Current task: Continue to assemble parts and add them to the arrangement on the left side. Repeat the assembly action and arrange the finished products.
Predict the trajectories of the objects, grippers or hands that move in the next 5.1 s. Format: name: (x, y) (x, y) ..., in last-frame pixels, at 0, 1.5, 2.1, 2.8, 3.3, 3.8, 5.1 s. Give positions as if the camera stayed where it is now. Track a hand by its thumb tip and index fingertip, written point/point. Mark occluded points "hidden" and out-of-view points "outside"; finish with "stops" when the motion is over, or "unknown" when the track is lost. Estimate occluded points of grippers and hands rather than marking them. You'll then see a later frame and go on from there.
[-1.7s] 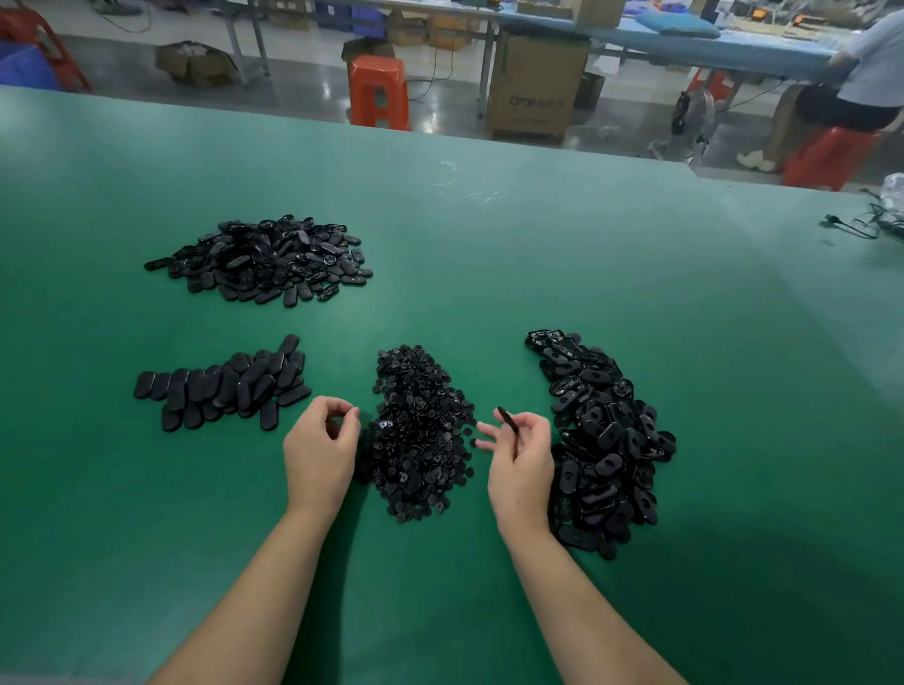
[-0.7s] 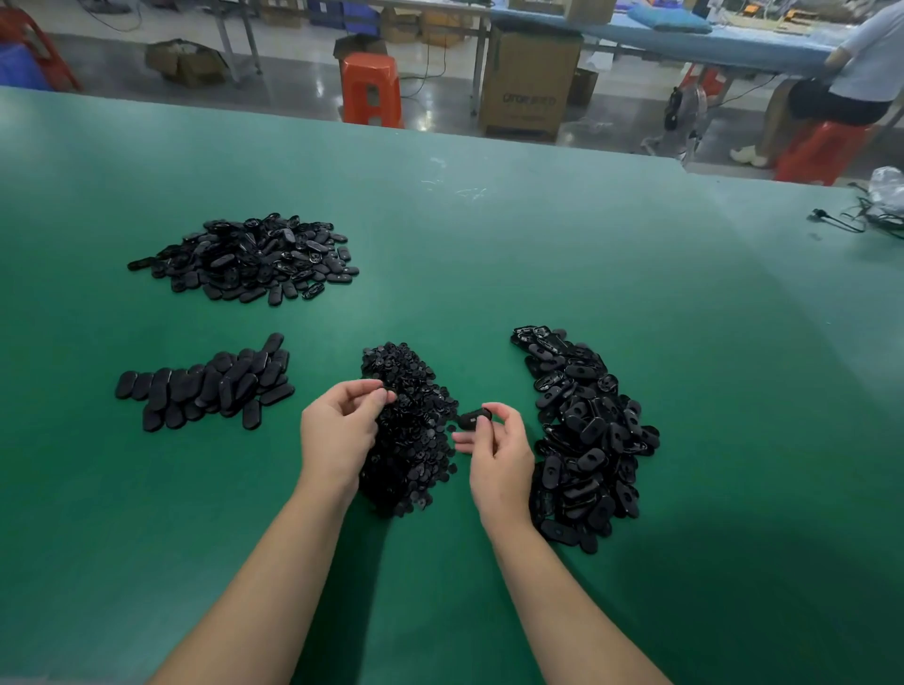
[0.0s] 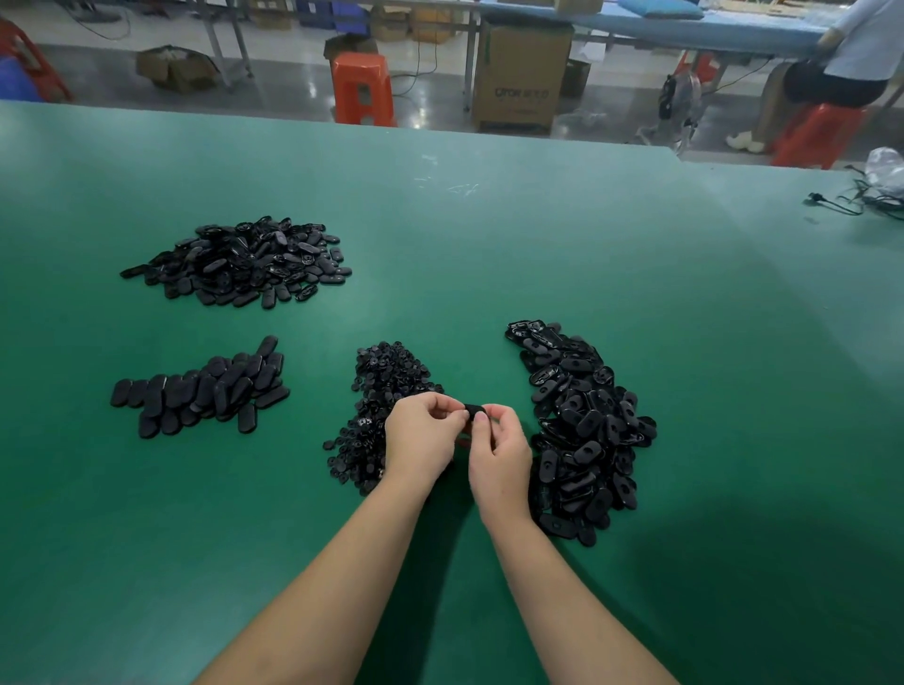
black oval plastic shell: (473, 412) (471, 417) (478, 416) (298, 376) (170, 430) (177, 434) (177, 434)
left hand: (462, 412)/(464, 414) (460, 419)/(459, 422) (453, 419)/(462, 411) (301, 389)/(288, 379) (188, 425)/(164, 418) (306, 416)/(311, 414) (309, 416)/(310, 417)
right hand: (481, 416)/(476, 416) (474, 415)/(471, 399) (472, 414)/(472, 410) (468, 409)/(462, 414) (462, 410)/(456, 417) (457, 425)/(448, 423) (504, 386)/(514, 389)

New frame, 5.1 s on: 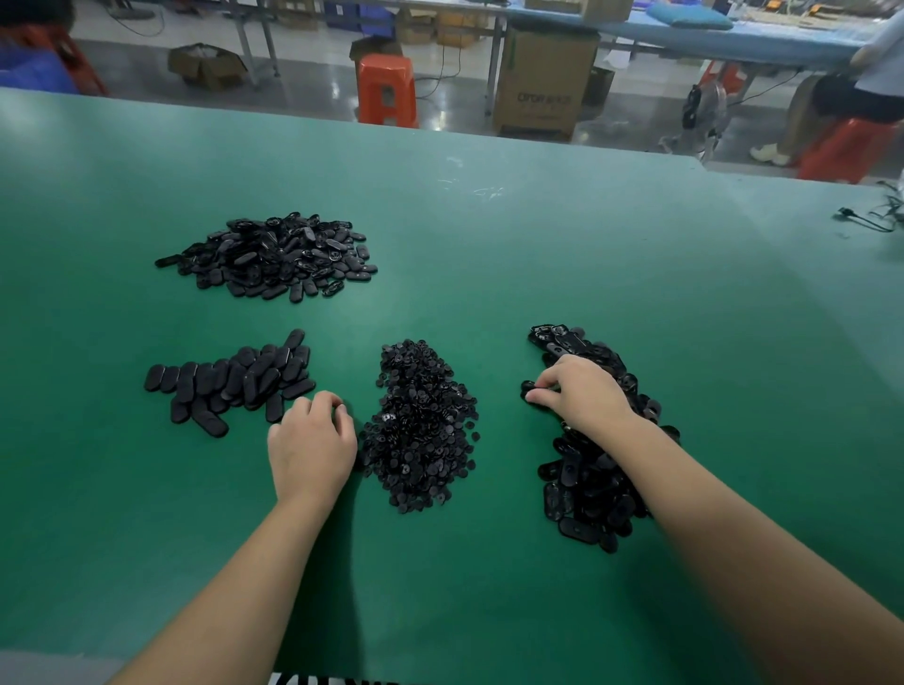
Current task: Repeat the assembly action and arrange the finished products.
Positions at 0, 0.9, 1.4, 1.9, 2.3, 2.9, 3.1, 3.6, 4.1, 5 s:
black oval plastic shell: (531, 390) (499, 417) (505, 430) (506, 434) (515, 432) (515, 430) (508, 432) (508, 424) (511, 418) (504, 421)
small black round button: hidden hidden hidden hidden hidden hidden (364, 420) (346, 408) (472, 404) hidden
left hand: (335, 409)/(335, 410) (342, 414)/(347, 409) (361, 419)/(366, 410) (357, 417)/(363, 412) (339, 410)/(347, 409) (352, 427)/(363, 413) (355, 422)/(361, 418) (342, 414)/(345, 416) (464, 410)/(470, 403) (488, 420)/(498, 420)
right hand: (527, 389)/(537, 392) (497, 425)/(504, 406) (504, 427)/(510, 425) (500, 431)/(496, 426) (513, 427)/(507, 424) (508, 425)/(507, 422) (500, 428)/(496, 432) (496, 428)/(511, 407) (520, 423)/(516, 422) (510, 429)/(496, 413)

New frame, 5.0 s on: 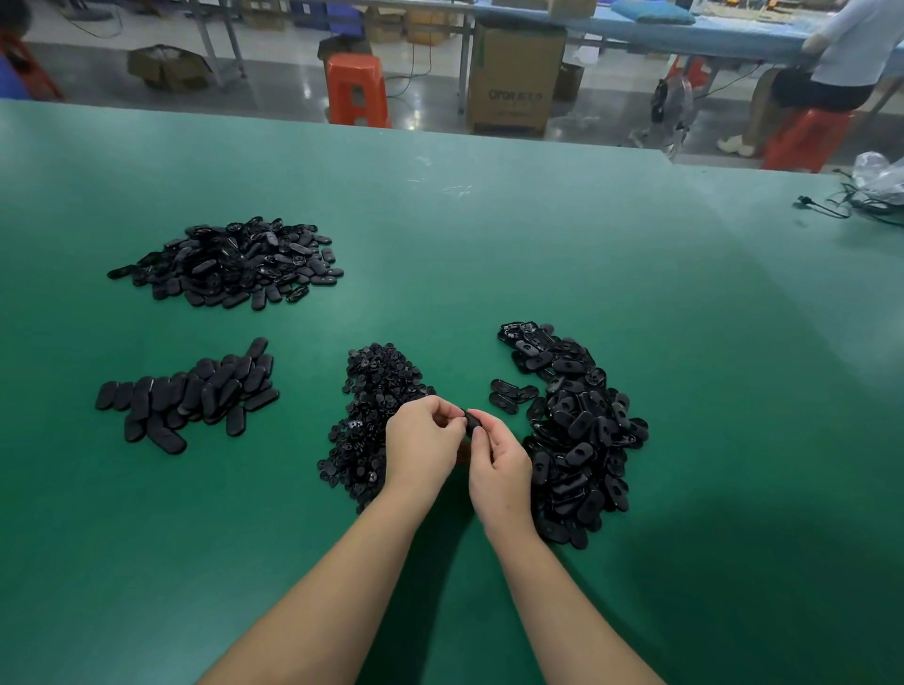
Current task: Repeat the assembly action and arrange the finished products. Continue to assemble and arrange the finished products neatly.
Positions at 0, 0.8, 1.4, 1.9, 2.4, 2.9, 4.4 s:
black oval plastic shell: (470, 422) (479, 424) (478, 423) (434, 407) (174, 415) (188, 428) (188, 428)
left hand: (455, 422)/(465, 422) (466, 423)/(469, 421) (464, 420)/(470, 417) (425, 418)/(426, 402) (190, 412)/(163, 409) (322, 420)/(332, 417) (316, 415)/(315, 420)
right hand: (479, 430)/(464, 414) (478, 429)/(470, 424) (479, 426)/(474, 423) (479, 423)/(472, 418) (467, 426)/(458, 436) (464, 435)/(453, 436) (470, 407)/(465, 400)

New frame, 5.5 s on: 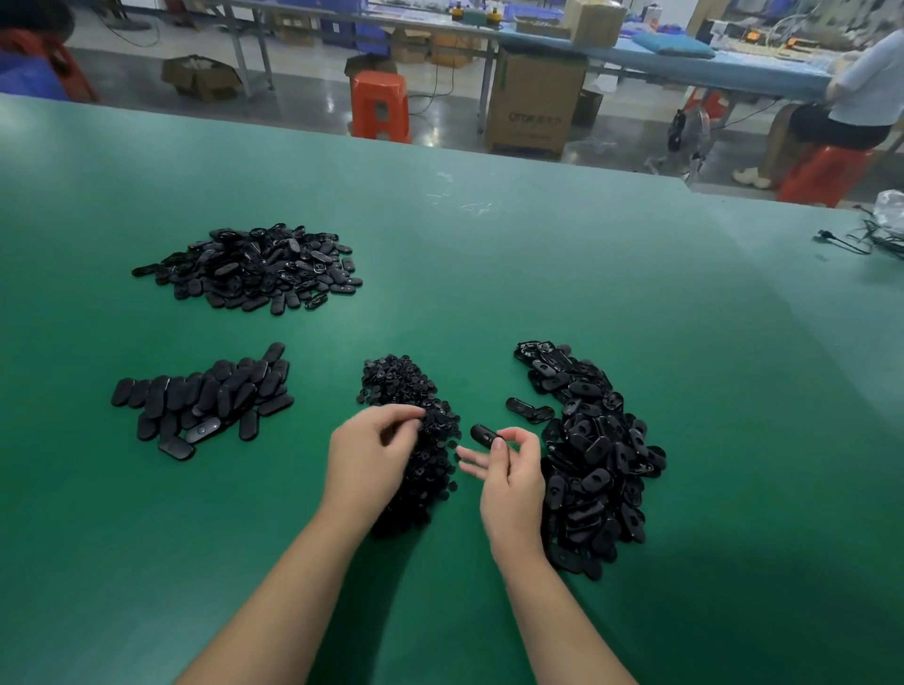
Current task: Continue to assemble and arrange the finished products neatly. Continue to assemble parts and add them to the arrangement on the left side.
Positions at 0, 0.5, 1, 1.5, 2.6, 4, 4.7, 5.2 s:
black oval plastic shell: (487, 436) (487, 442) (489, 439) (487, 439) (488, 440) (219, 411) (228, 419) (228, 419)
left hand: (414, 424)/(424, 416) (474, 439)/(480, 438) (473, 438)/(480, 439) (483, 440)/(478, 428) (477, 436)/(479, 438) (233, 408)/(215, 401) (340, 423)/(349, 415) (350, 423)/(356, 423)
right hand: (500, 441)/(494, 438) (498, 443)/(478, 436) (499, 442)/(482, 433) (501, 441)/(480, 435) (492, 443)/(482, 439) (474, 444)/(467, 447) (467, 451)/(461, 453) (505, 403)/(511, 391)

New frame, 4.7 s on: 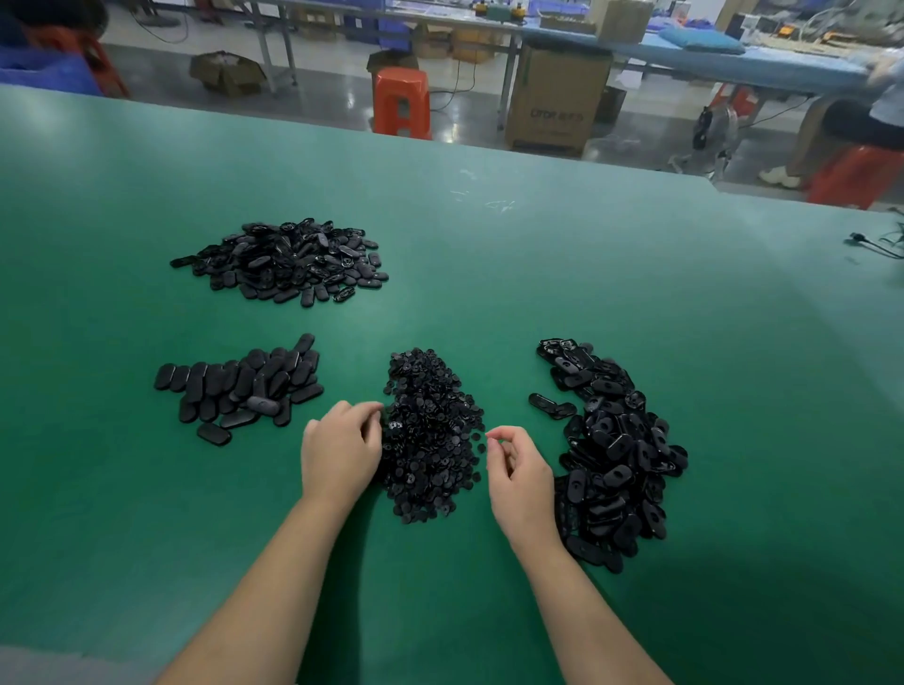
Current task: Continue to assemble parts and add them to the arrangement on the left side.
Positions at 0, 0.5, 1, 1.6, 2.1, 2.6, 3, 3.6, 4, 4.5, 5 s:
black oval plastic shell: (542, 404) (538, 403) (533, 401) (500, 416) (500, 429) (503, 439) (515, 439) (500, 439) (496, 426) stops
small black round button: hidden hidden hidden (387, 417) (374, 408) (374, 408) (370, 410) (371, 410) (379, 406) hidden hidden
left hand: (368, 412)/(377, 405) (377, 413)/(383, 413) (388, 415)/(386, 423) (382, 414)/(377, 424) (372, 411)/(370, 416) (365, 414)/(375, 408) (364, 413)/(366, 410) (367, 417)/(370, 416) (377, 414)/(383, 409) (475, 418)/(490, 413) (478, 420)/(486, 422)
right hand: (491, 444)/(485, 445) (528, 398)/(533, 386) (540, 399)/(547, 401) (498, 422)/(500, 407) (500, 436)/(500, 416) (495, 433)/(491, 422) (515, 434)/(511, 413) (505, 434)/(507, 428) (509, 431)/(502, 414) (506, 432)/(497, 421) (503, 433)/(492, 421)

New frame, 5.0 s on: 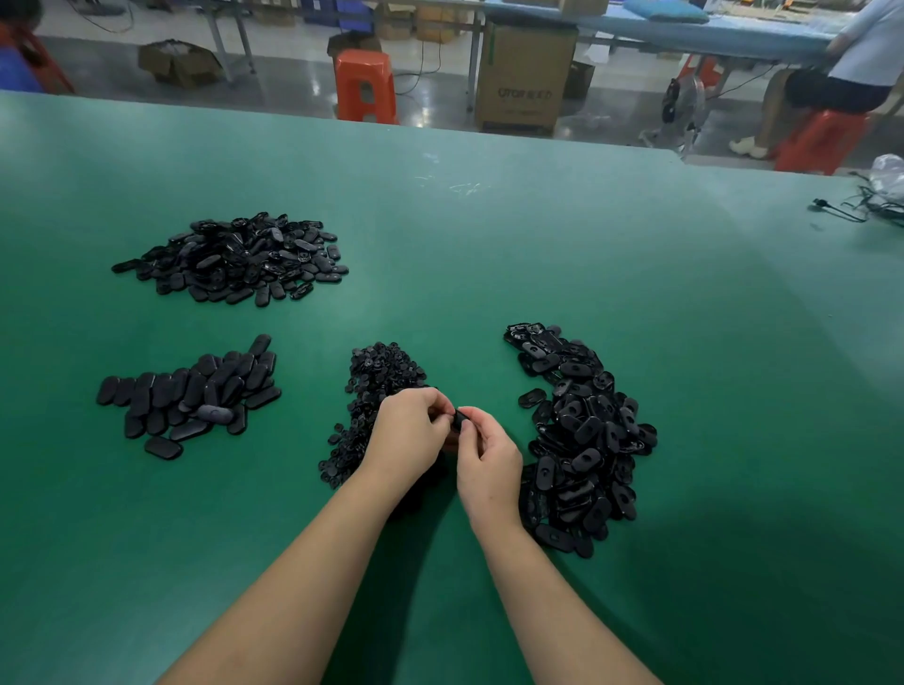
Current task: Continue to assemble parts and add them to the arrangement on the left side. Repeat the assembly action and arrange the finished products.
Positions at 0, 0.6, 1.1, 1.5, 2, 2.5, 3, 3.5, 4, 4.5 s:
black oval plastic shell: (459, 421) (458, 422) (463, 421) (465, 422) (469, 422) (451, 413) (165, 395) hidden hidden hidden
black oval plastic shell: (531, 398) (531, 398) (531, 398) (531, 398) (531, 398) (531, 398) (531, 398) (531, 398) (531, 398) (510, 389)
left hand: (442, 414)/(451, 415) (438, 414)/(450, 416) (453, 423)/(451, 419) (449, 422)/(455, 422) (455, 420)/(456, 422) (437, 414)/(448, 397) (168, 407)/(145, 402) (245, 390)/(249, 384) (322, 408)/(329, 415) (321, 409)/(329, 419)
right hand: (469, 425)/(458, 413) (467, 424)/(455, 415) (464, 423)/(455, 416) (467, 425)/(459, 417) (467, 422)/(460, 418) (475, 415)/(469, 413) (463, 415)/(452, 430) (458, 417)/(450, 434) (450, 423)/(442, 428) (542, 401)/(523, 387)

